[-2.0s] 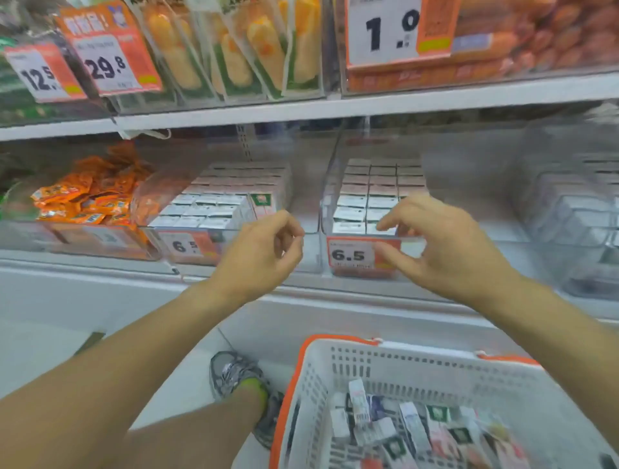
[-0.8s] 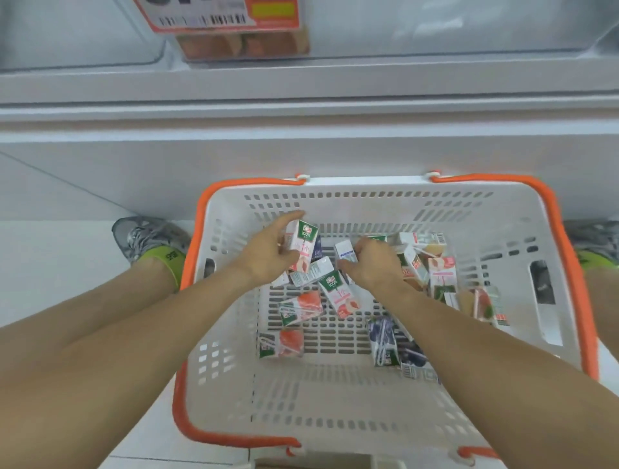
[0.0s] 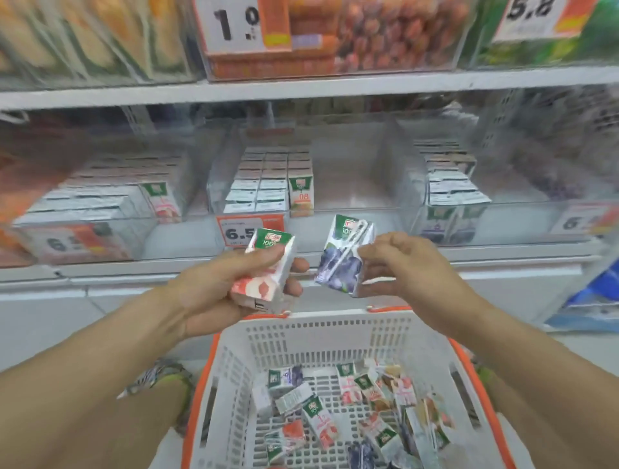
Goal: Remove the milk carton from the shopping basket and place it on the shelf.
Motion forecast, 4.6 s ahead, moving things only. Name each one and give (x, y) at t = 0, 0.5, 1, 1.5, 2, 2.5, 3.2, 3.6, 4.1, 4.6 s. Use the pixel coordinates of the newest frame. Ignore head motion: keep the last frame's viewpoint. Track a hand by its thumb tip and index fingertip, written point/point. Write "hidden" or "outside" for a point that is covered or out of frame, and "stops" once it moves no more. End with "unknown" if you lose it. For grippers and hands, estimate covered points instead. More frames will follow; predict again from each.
peach drink carton: (264, 269) (347, 258) (414, 237) (387, 228) (377, 224) (311, 265) (142, 187) (157, 205) stops
purple grape drink carton: (344, 254) (385, 257) (515, 182) (473, 178) (472, 173) stops
left hand: (285, 263)/(305, 259) (381, 288)/(360, 257) (437, 214)/(435, 224) (406, 211)/(406, 215) (393, 203)/(397, 210) (327, 233)/(325, 228) (140, 196)/(135, 172) (143, 196)/(135, 175) (265, 374)/(263, 360) (261, 395)/(268, 372)
right hand: (356, 253)/(362, 258) (399, 254)/(393, 264) (527, 184)/(534, 174) (473, 179)/(480, 166) (502, 154)/(490, 149) (318, 262)/(317, 236) (237, 241)/(247, 201) (254, 234)/(251, 206) (314, 357)/(313, 354) (310, 397)/(300, 378)

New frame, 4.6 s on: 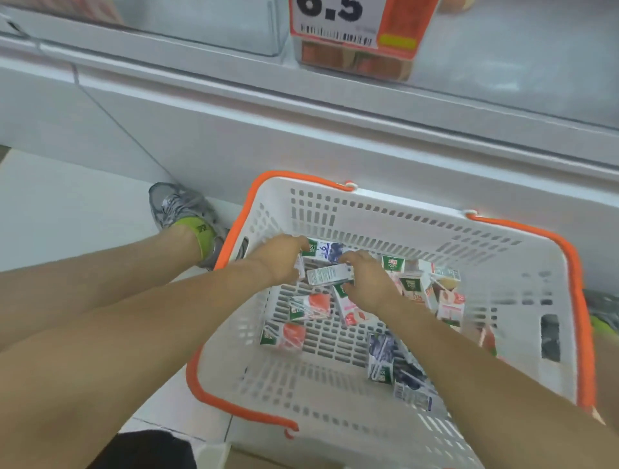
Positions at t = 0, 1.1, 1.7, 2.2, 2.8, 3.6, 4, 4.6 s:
peach drink carton: (299, 267) (323, 277) (349, 151) (457, 86) (439, 108) (243, 58) hidden outside
peach drink carton: (330, 275) (357, 303) (482, 226) outside (538, 93) (296, 129) hidden outside
left hand: (293, 266)/(305, 244) (329, 245)/(336, 289) outside/(366, 190) (550, 28)/(456, 117) (615, 32)/(529, 93) (249, 65)/(282, 64) outside outside
right hand: (346, 284)/(340, 260) (357, 301)/(373, 282) (519, 238)/(489, 170) outside outside/(575, 5) (322, 131)/(310, 26) unknown

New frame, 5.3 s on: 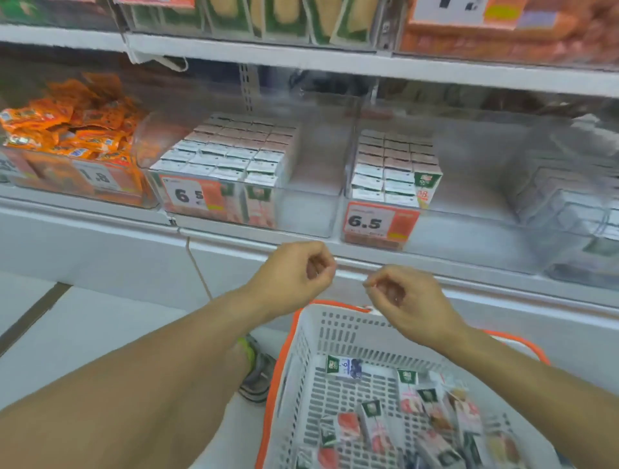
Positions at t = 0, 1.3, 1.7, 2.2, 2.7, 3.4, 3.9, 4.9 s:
peach drink carton: (339, 427) (350, 414) (389, 342) (446, 272) (444, 272) (455, 281) (446, 292) (357, 201)
peach drink carton: (375, 425) (387, 438) (466, 337) (502, 293) (493, 280) (478, 269) (448, 290) (327, 246)
left hand: (329, 271)/(330, 273) (352, 434)/(339, 405) (386, 363)/(392, 328) (472, 252)/(449, 262) (448, 225)/(482, 266) (464, 233)/(486, 270) (492, 267)/(488, 266) (362, 239)/(348, 196)
right hand: (371, 290)/(367, 291) (385, 446)/(381, 407) (466, 357)/(455, 322) (525, 305)/(503, 267) (520, 279)/(505, 256) (518, 267)/(500, 243) (490, 287)/(467, 250) (403, 239)/(412, 202)

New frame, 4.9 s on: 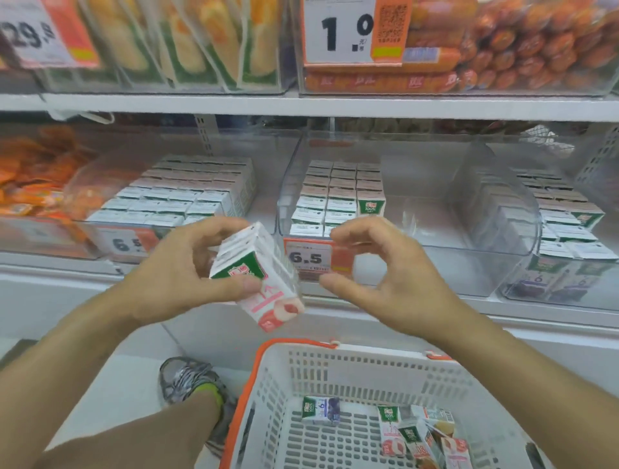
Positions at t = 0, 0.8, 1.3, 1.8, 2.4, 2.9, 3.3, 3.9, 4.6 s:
peach drink carton: (261, 247) (255, 162) (259, 182) (272, 176) (271, 174) (265, 182) hidden hidden hidden
peach drink carton: (261, 288) (257, 195) (254, 205) (262, 189) (261, 188) stops
left hand: (260, 290)/(263, 239) (259, 193)/(260, 158) (252, 210)/(260, 170) (254, 184)/(261, 159) (254, 181)/(249, 158) (302, 299)/(303, 300) outside outside outside
right hand: (322, 279)/(331, 239) (323, 257)/(325, 230) (321, 257)/(323, 230) (323, 255)/(321, 232) (328, 258)/(327, 229) (346, 310)/(341, 297) outside/(410, 460) outside/(410, 463) outside

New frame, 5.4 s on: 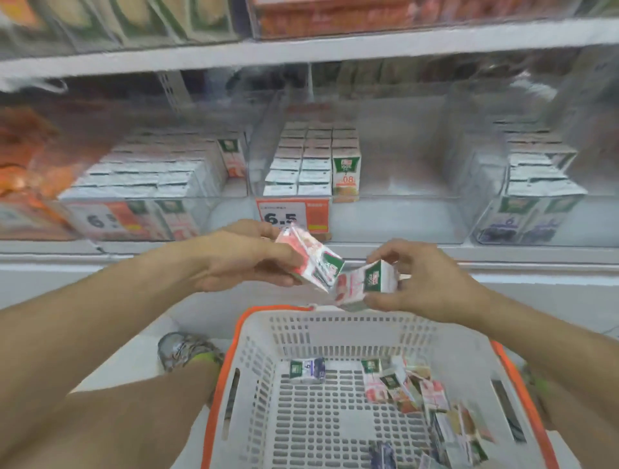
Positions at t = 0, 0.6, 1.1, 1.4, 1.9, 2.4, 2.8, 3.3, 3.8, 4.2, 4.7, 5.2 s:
peach drink carton: (309, 257) (322, 205) (348, 241) (333, 261) (346, 262) (351, 301) (347, 314) (313, 253) (194, 107) (231, 139) (227, 144) hidden
peach drink carton: (367, 284) (374, 257) (376, 270) (392, 263) (366, 273) (357, 271) (350, 282) (297, 297) (205, 148) (231, 166) (227, 171) (225, 173)
left hand: (299, 270)/(306, 260) (304, 192)/(323, 211) (341, 262)/(356, 253) (342, 288)/(350, 273) (365, 235)/(381, 266) (359, 273)/(378, 265) (360, 256)/(373, 257) (307, 303)/(322, 255) (212, 160)/(204, 108) (228, 171)/(234, 128) (212, 152)/(206, 126) (352, 346)/(349, 339)
right hand: (364, 305)/(368, 270) (377, 221)/(385, 223) (370, 231)/(374, 230) (399, 238)/(387, 228) (387, 250)/(363, 225) (366, 245)/(353, 245) (356, 249)/(342, 260) (335, 258)/(318, 243) (303, 221)/(305, 187) (310, 219)/(306, 193) (317, 221)/(309, 187) (408, 363)/(402, 347)

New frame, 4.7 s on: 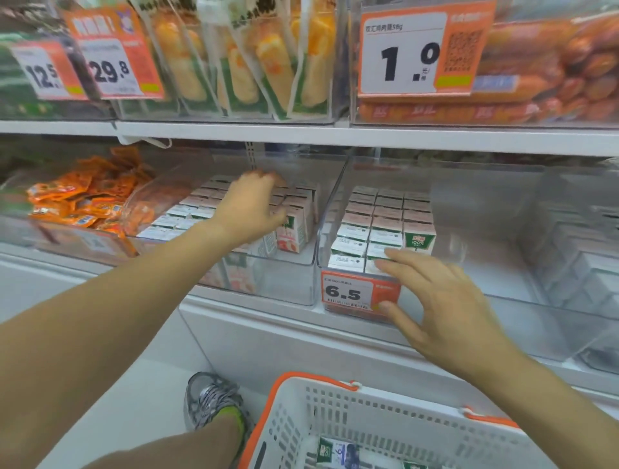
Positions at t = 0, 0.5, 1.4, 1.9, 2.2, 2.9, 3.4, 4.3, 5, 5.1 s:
peach drink carton: outside outside outside outside outside (486, 416) (399, 320) (443, 312) (282, 230) (284, 237)
orange drink carton: outside outside outside outside outside (536, 370) (421, 252) (421, 246) stops
left hand: (282, 210)/(280, 185) (404, 460)/(400, 446) outside outside outside (579, 449)/(532, 399) (404, 311)/(407, 298) (462, 340)/(467, 275) (278, 233)/(281, 204) (279, 235)/(286, 206)
right hand: (384, 304)/(380, 265) outside outside outside outside (553, 353)/(548, 325) (425, 252)/(430, 226) (442, 327)/(454, 296) (384, 307)/(387, 276) (386, 308)/(387, 278)

